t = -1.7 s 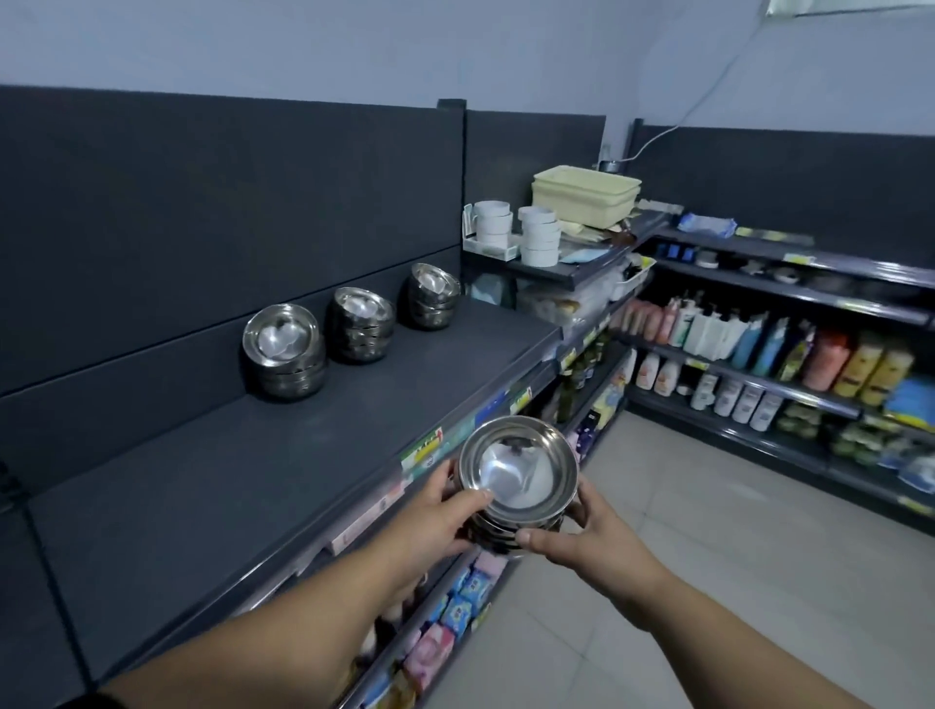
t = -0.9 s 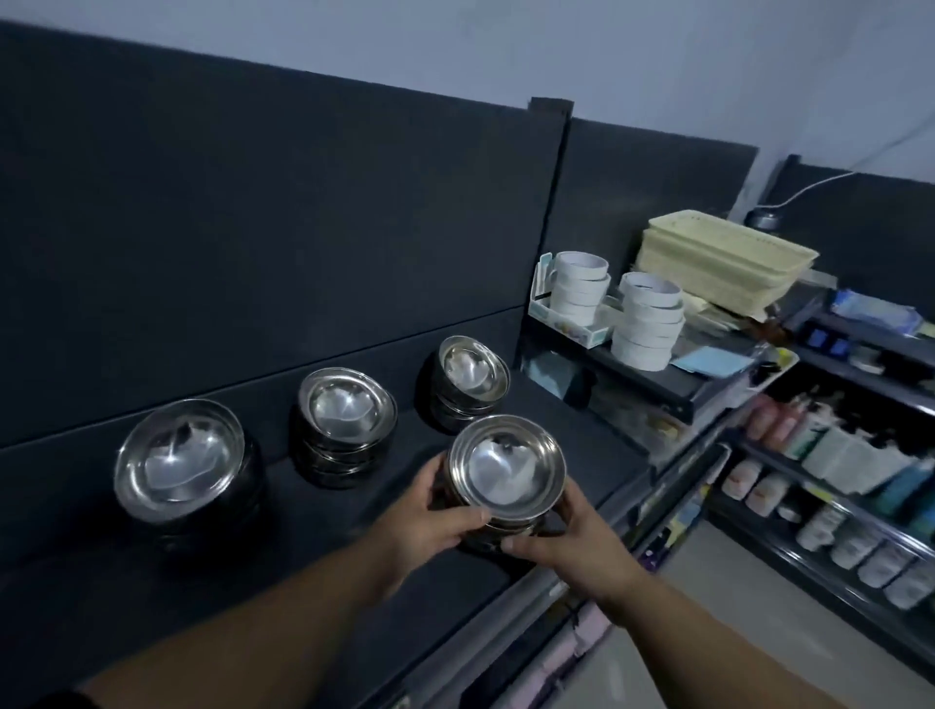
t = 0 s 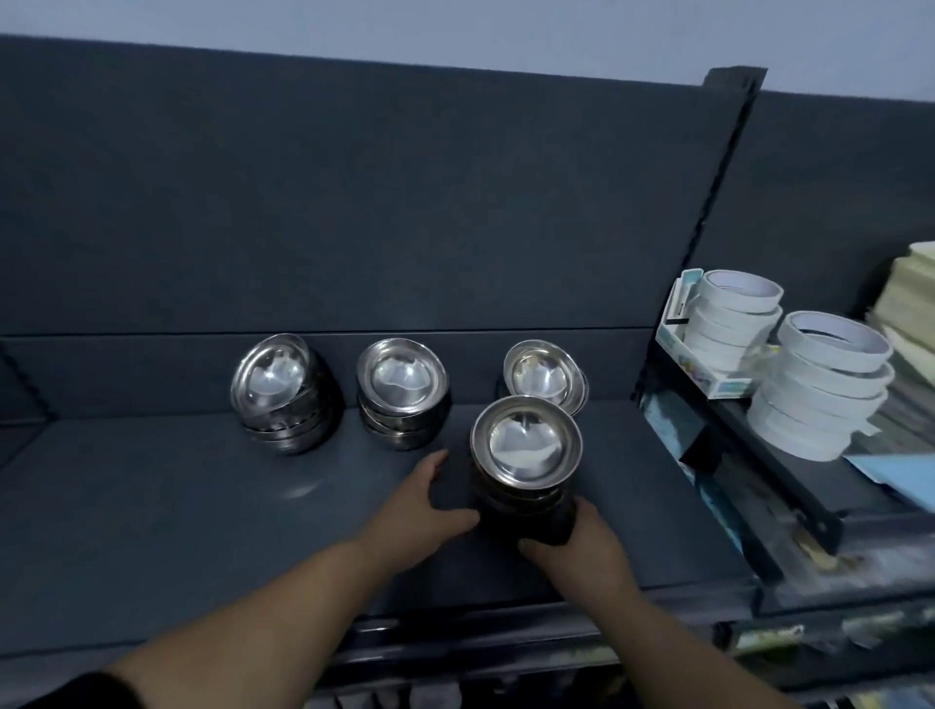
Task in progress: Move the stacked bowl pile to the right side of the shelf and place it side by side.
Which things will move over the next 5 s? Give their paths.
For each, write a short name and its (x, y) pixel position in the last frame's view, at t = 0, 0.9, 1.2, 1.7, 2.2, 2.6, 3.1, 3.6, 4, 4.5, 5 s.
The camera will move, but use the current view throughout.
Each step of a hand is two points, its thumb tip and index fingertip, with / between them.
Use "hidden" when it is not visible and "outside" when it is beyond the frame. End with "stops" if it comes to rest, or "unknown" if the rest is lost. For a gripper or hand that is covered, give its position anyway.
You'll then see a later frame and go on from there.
stack of steel bowls: hidden outside outside outside outside outside outside outside (160, 678) (371, 518) (407, 462)
left hand: (485, 522)/(447, 450) outside outside outside outside outside outside outside outside/(149, 591) (312, 594)/(351, 469) (388, 517)/(364, 445)
right hand: (519, 547)/(552, 509) outside outside outside outside outside outside outside outside/(232, 664) (333, 600)/(439, 495) (421, 547)/(450, 491)

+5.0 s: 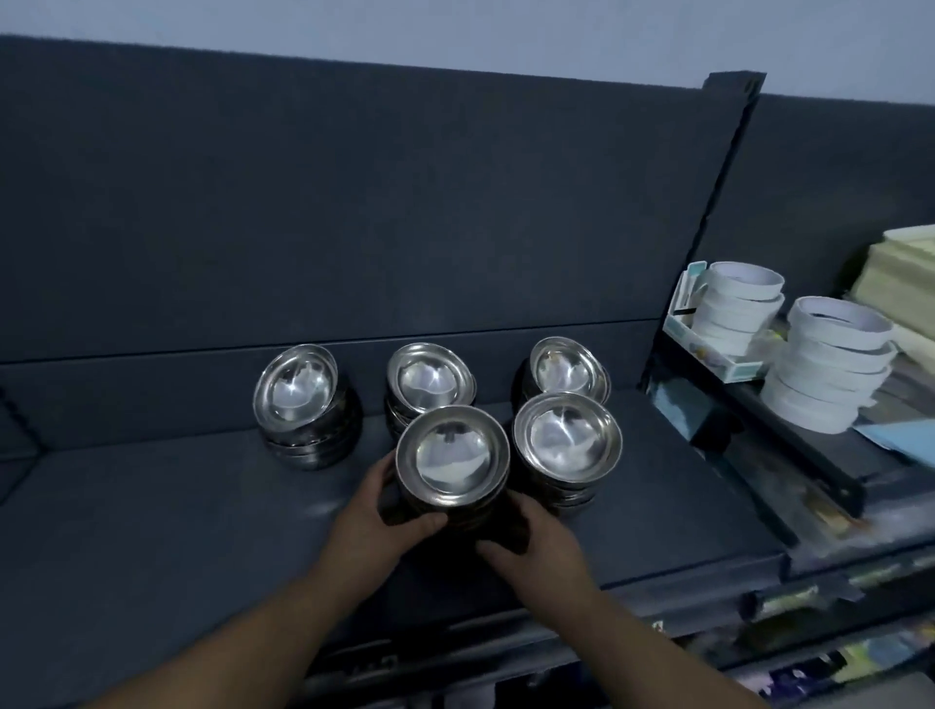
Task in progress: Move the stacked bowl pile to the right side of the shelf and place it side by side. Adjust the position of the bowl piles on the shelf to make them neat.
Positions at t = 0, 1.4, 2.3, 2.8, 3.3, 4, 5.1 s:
stack of steel bowls: (304, 403) (304, 403) (295, 412) (124, 506) outside outside outside
left hand: (446, 522)/(411, 452) (321, 478)/(281, 456) (246, 397)/(273, 405) (45, 516)/(80, 510) outside outside outside
right hand: (478, 549)/(495, 491) (369, 571)/(378, 525) (304, 400)/(319, 399) (140, 492)/(175, 477) outside/(54, 541) (12, 530)/(41, 538) (16, 556)/(66, 540)

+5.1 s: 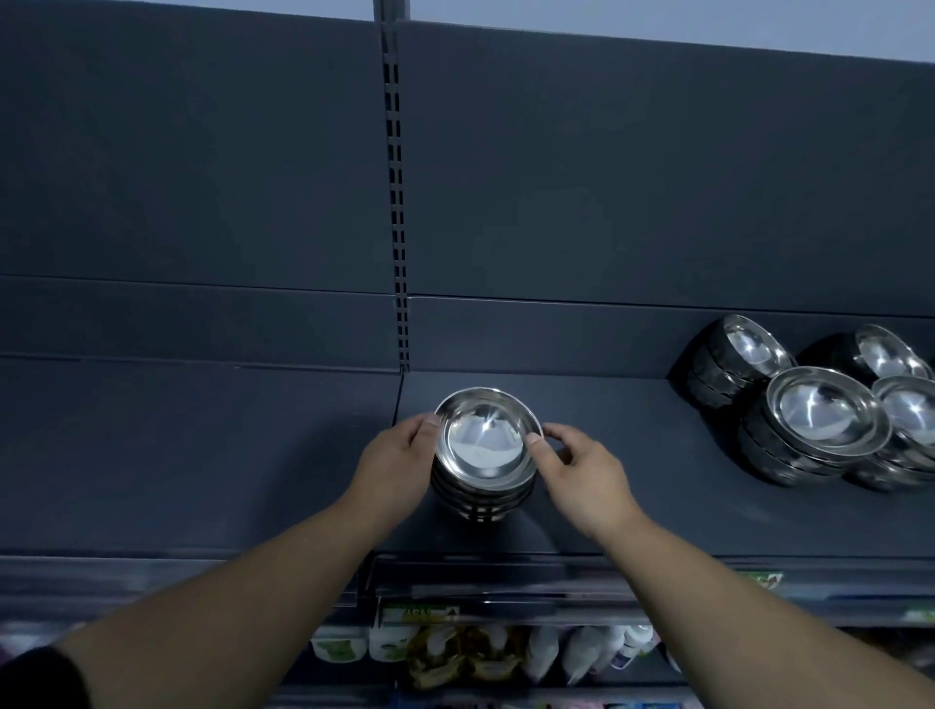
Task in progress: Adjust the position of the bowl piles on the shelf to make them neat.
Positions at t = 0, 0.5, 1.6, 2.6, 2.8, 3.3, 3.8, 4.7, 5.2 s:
stack of steel bowls: (814, 424) (814, 424) (814, 424) (814, 424) (814, 424) (814, 424) (810, 423) (654, 445) (650, 452)
stack of steel bowls: (484, 452) (486, 452) (478, 457) (462, 459) stops
left hand: (430, 413)/(446, 418) (429, 414)/(445, 429) (438, 408)/(455, 419) (485, 434)/(459, 363) (580, 427)/(573, 372) (792, 421)/(736, 402) (796, 419)/(771, 406) (640, 452)/(614, 435) (625, 443)/(598, 421)
right hand: (530, 434)/(531, 431) (529, 432)/(523, 412) (528, 419)/(504, 419) (554, 501)/(582, 442) (652, 477)/(665, 465) (919, 447)/(875, 480) (840, 428)/(811, 433) (686, 454)/(665, 458) (698, 447)/(687, 433)

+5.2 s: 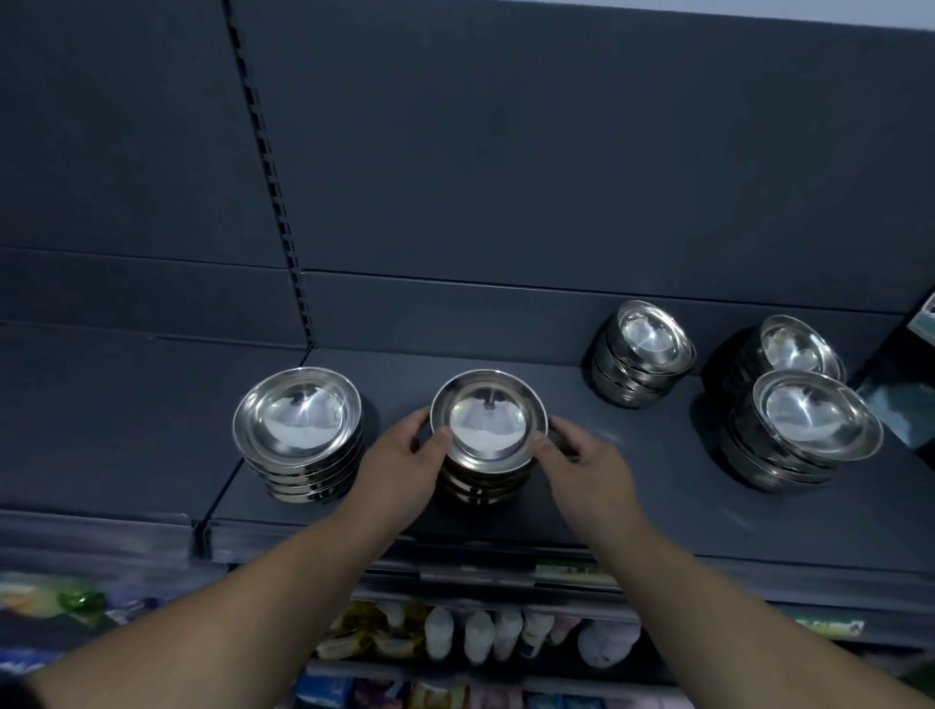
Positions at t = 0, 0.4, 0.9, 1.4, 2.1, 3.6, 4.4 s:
stack of steel bowls: (486, 434) (488, 431) (490, 423) (487, 431) (488, 432) (478, 436) (458, 436)
left hand: (448, 423)/(440, 401) (442, 407)/(456, 399) (450, 391)/(458, 390) (442, 403)/(452, 404) (434, 399)/(438, 384) (427, 401)/(427, 391) (612, 419)/(593, 370)
right hand: (531, 432)/(536, 418) (530, 421)/(536, 416) (542, 415)/(544, 451) (528, 415)/(536, 463) (531, 416)/(527, 422) (519, 420)/(503, 412) (738, 498)/(745, 529)

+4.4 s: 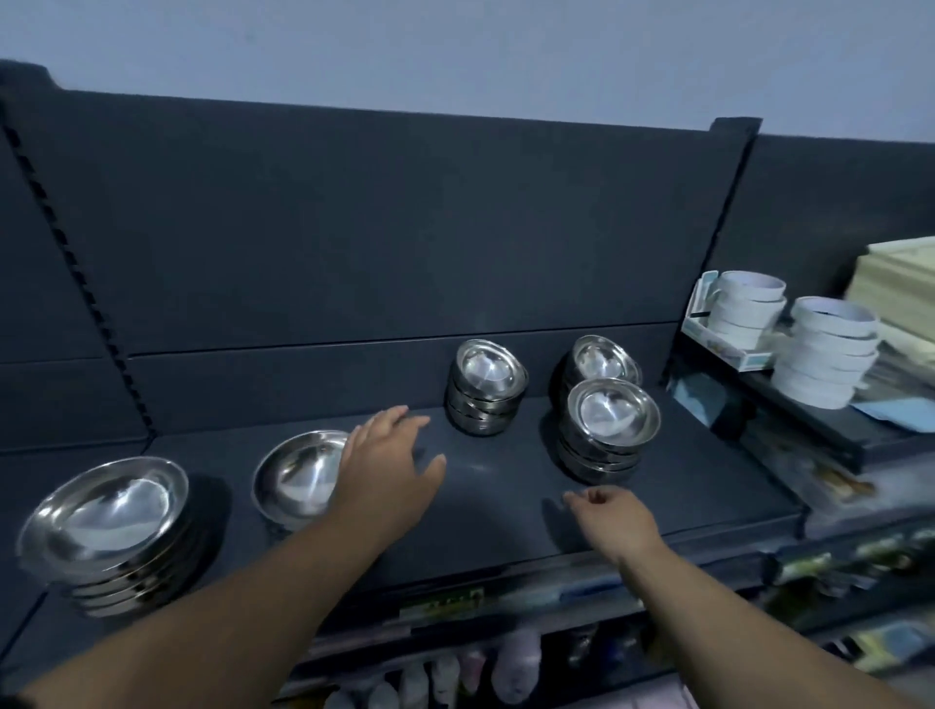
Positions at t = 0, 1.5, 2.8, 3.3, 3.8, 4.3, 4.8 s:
stack of steel bowls: (606, 430) (521, 455) stops
left hand: (442, 449)/(425, 408) (488, 447)/(483, 445) (461, 452)/(471, 481) (460, 457)/(466, 492) (464, 441)/(475, 477) (460, 440)/(463, 442) (458, 445)/(464, 448)
right hand: (565, 495)/(572, 521) (550, 438)/(537, 444) (539, 429)/(533, 447) (545, 424)/(553, 475) (542, 433)/(553, 478) (543, 436)/(537, 436) (544, 429)/(537, 444)

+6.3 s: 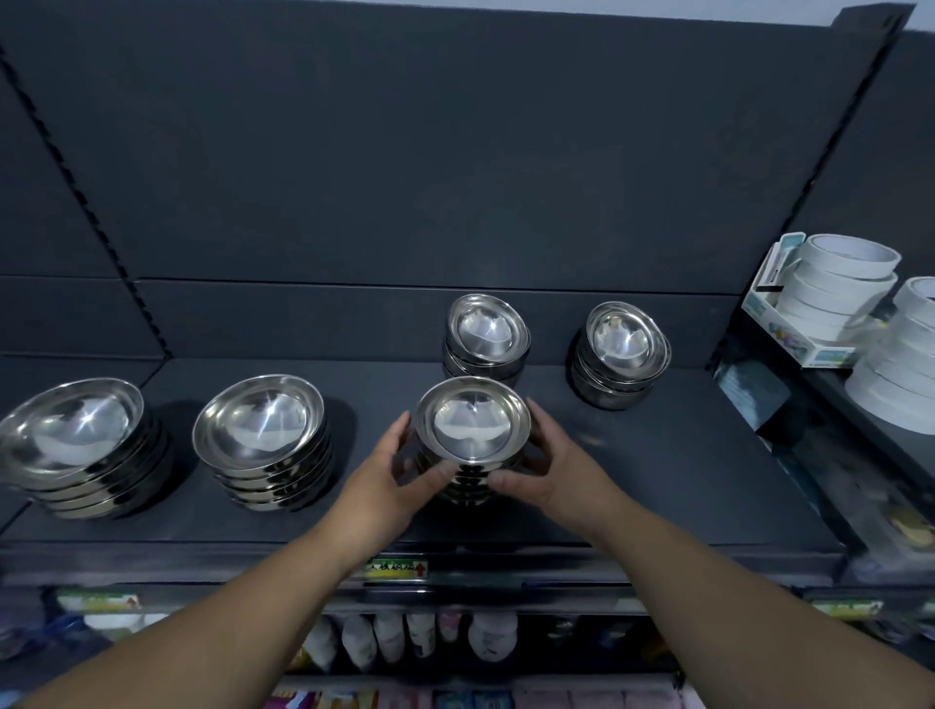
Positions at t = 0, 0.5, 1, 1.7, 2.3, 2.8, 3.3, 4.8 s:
stack of steel bowls: (472, 436) (462, 439) (451, 439) (443, 438) (469, 420) stops
stack of steel bowls: (486, 339) (486, 339) (486, 339) (486, 339) (486, 339) (486, 339) (487, 338) (628, 367)
left hand: (458, 468)/(417, 411) (452, 506)/(420, 416) (442, 501)/(409, 412) (446, 504)/(386, 407) (528, 412)/(485, 349) (599, 347)/(568, 310) (474, 325)/(431, 282) (639, 368)/(604, 339)
right hand: (486, 486)/(509, 403) (474, 490)/(500, 413) (476, 503)/(496, 421) (477, 503)/(503, 429) (595, 463)/(608, 443) (603, 416)/(600, 408) (522, 357)/(539, 350) (652, 386)/(643, 364)

